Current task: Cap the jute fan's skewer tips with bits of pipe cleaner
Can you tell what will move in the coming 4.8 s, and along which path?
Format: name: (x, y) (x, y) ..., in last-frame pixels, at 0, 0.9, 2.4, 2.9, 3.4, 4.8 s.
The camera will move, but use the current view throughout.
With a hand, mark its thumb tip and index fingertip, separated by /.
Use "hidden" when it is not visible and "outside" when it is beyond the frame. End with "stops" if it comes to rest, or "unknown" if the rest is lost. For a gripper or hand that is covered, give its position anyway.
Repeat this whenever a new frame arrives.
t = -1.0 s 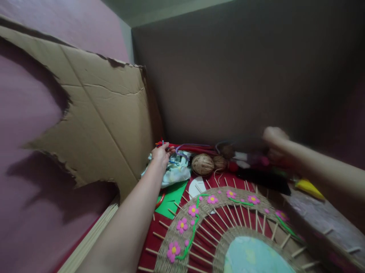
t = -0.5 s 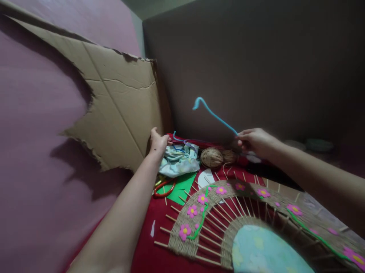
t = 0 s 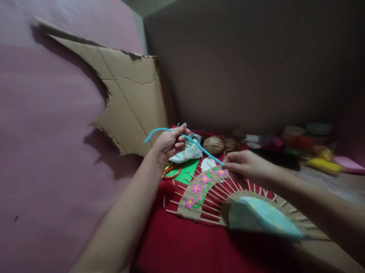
blue pipe cleaner: (185, 137) (231, 171) (284, 127) (280, 127) (300, 135) (301, 138)
jute fan with pink flowers: (248, 191) (248, 191) (245, 185) (242, 182) (240, 181) (269, 179)
left hand: (186, 125)/(188, 132) (187, 152)/(185, 152) (276, 137)/(277, 137) (272, 137)/(270, 136) (289, 147)/(285, 145) outside
right hand: (221, 167)/(227, 171) (294, 191)/(309, 210) outside outside outside outside

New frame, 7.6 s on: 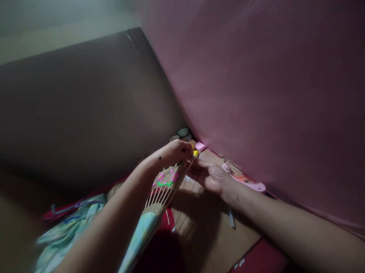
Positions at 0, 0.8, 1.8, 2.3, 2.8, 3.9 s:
left hand: (190, 157)/(192, 159) (192, 158)/(192, 160) (197, 159)/(198, 155) (194, 159)/(196, 154) (194, 159)/(197, 154) (195, 159)/(197, 151)

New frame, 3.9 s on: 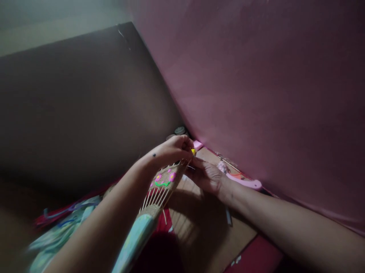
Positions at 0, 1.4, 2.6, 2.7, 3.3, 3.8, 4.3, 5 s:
blue pipe cleaner: hidden hidden hidden (121, 184) (119, 258) hidden hidden hidden

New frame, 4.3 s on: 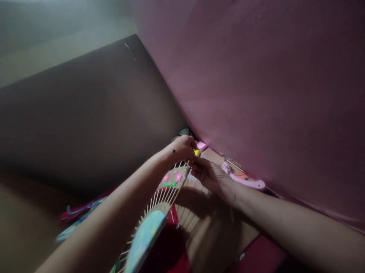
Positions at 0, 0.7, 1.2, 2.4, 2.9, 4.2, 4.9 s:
blue pipe cleaner: hidden hidden hidden hidden (139, 137) (145, 132) (178, 119)

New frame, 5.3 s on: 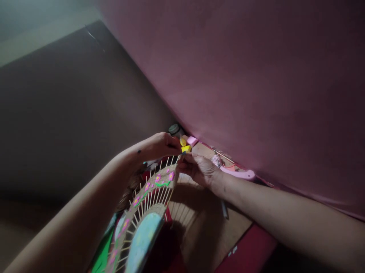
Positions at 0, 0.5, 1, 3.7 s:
left hand: (181, 153)/(179, 156) (179, 152)/(176, 155) (186, 151)/(181, 153) (165, 235)/(171, 229)

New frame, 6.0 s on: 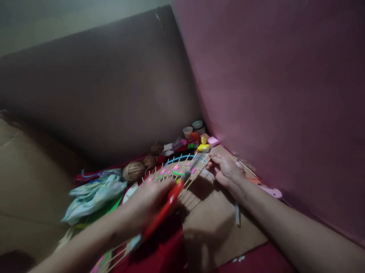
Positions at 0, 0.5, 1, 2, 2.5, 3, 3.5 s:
blue pipe cleaner: hidden (182, 158) (197, 159) hidden hidden hidden hidden
jute fan with pink flowers: hidden (153, 192) (156, 192) (163, 191) stops
red and yellow scissors: (178, 187) (185, 229) (184, 225) stops
left hand: (178, 197)/(176, 200) (168, 247)/(172, 243) (189, 152)/(196, 151) (197, 148)/(197, 151) (201, 158)/(205, 160) stops

